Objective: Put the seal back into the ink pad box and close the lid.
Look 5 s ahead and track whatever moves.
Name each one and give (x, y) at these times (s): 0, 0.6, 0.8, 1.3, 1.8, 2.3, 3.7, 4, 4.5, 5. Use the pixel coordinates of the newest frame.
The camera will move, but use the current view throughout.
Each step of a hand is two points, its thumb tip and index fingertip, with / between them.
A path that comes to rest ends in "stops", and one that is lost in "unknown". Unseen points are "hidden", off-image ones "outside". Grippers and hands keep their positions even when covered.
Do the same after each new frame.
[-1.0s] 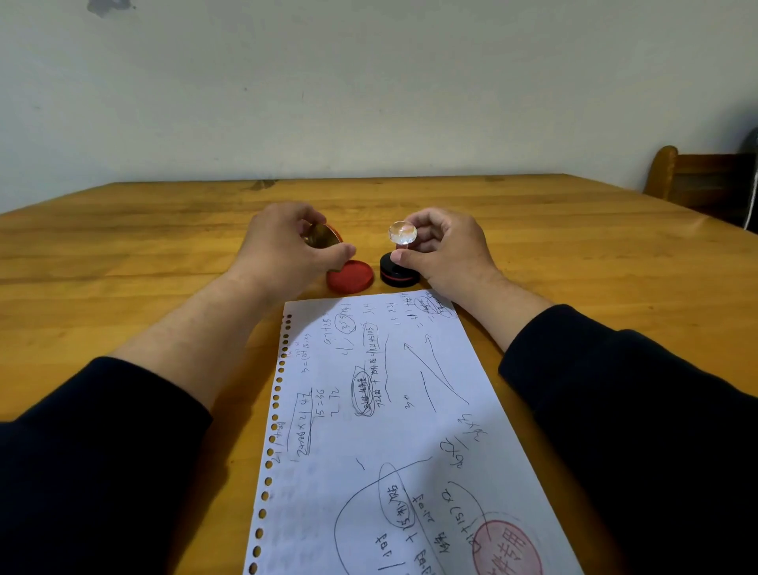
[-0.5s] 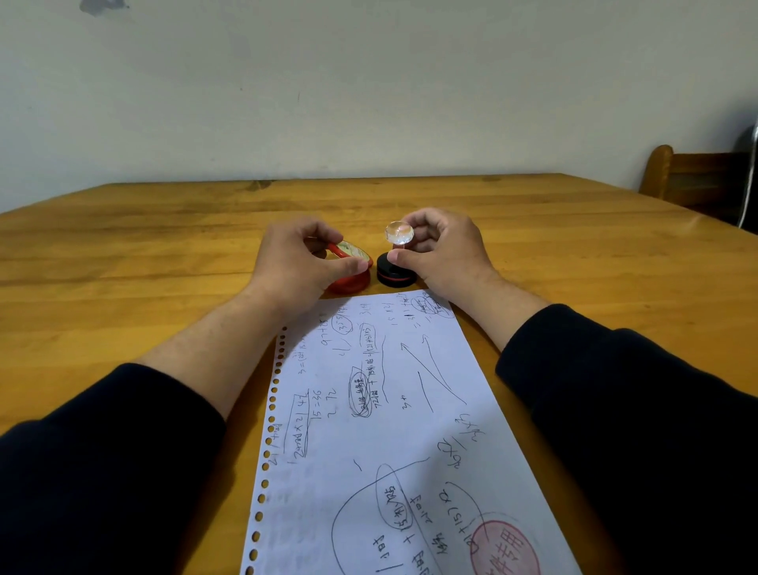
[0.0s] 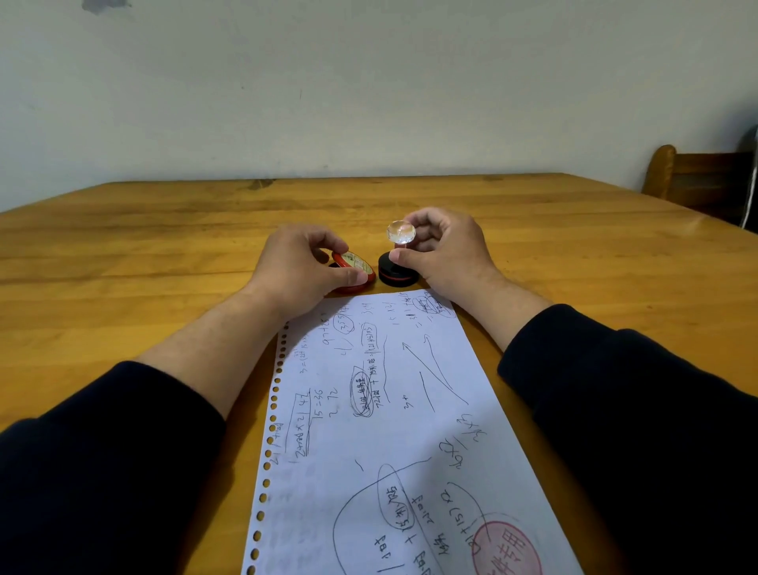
black seal with clear knob: (400, 257) (400, 257) (400, 257) (400, 257) (400, 257) (400, 257) (400, 257) (400, 256) (376, 239) (367, 248)
left hand: (369, 274)/(347, 255) (358, 283)/(340, 263) (355, 285)/(340, 263) (353, 285)/(336, 271) (350, 286)/(338, 278) (359, 275)/(344, 262) (360, 278)/(348, 261) (359, 284)/(347, 263) (367, 285)/(352, 245) (363, 290)/(362, 252)
right hand: (391, 259)/(402, 229) (391, 258)/(401, 229) (392, 259)/(402, 229) (392, 258)/(401, 227) (393, 258)/(402, 230) (392, 259)/(401, 228) (385, 283)/(399, 264) (391, 284)/(400, 265) (367, 268)/(373, 239) (367, 276)/(365, 249)

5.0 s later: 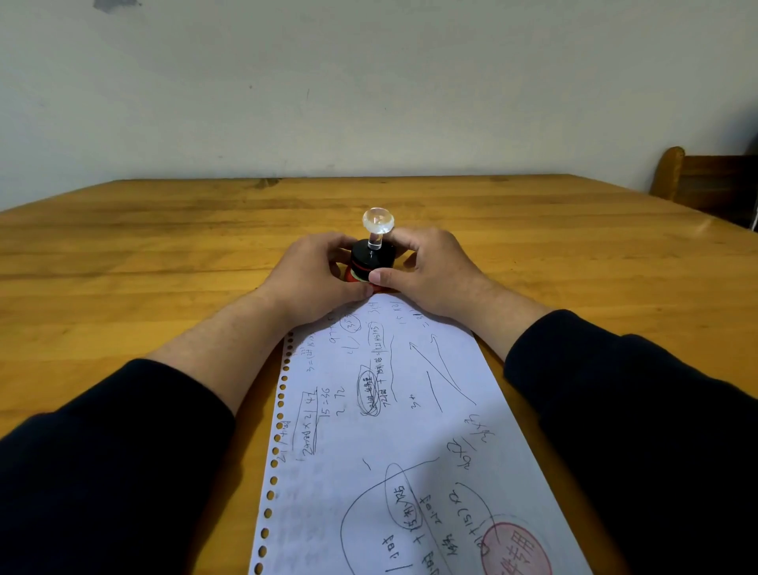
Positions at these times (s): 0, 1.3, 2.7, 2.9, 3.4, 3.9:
red ink pad lid with green label: (359, 276) (369, 283) (372, 270) stops
left hand: (370, 289)/(369, 251) (357, 285)/(346, 260) (351, 279)/(340, 264) (351, 276)/(341, 263) (354, 271)/(349, 259) (359, 257)/(342, 240)
right hand: (374, 275)/(372, 248) (378, 281)/(387, 244) (390, 283)/(388, 260) (389, 282)/(384, 252) (389, 286)/(389, 248) (385, 275)/(400, 235)

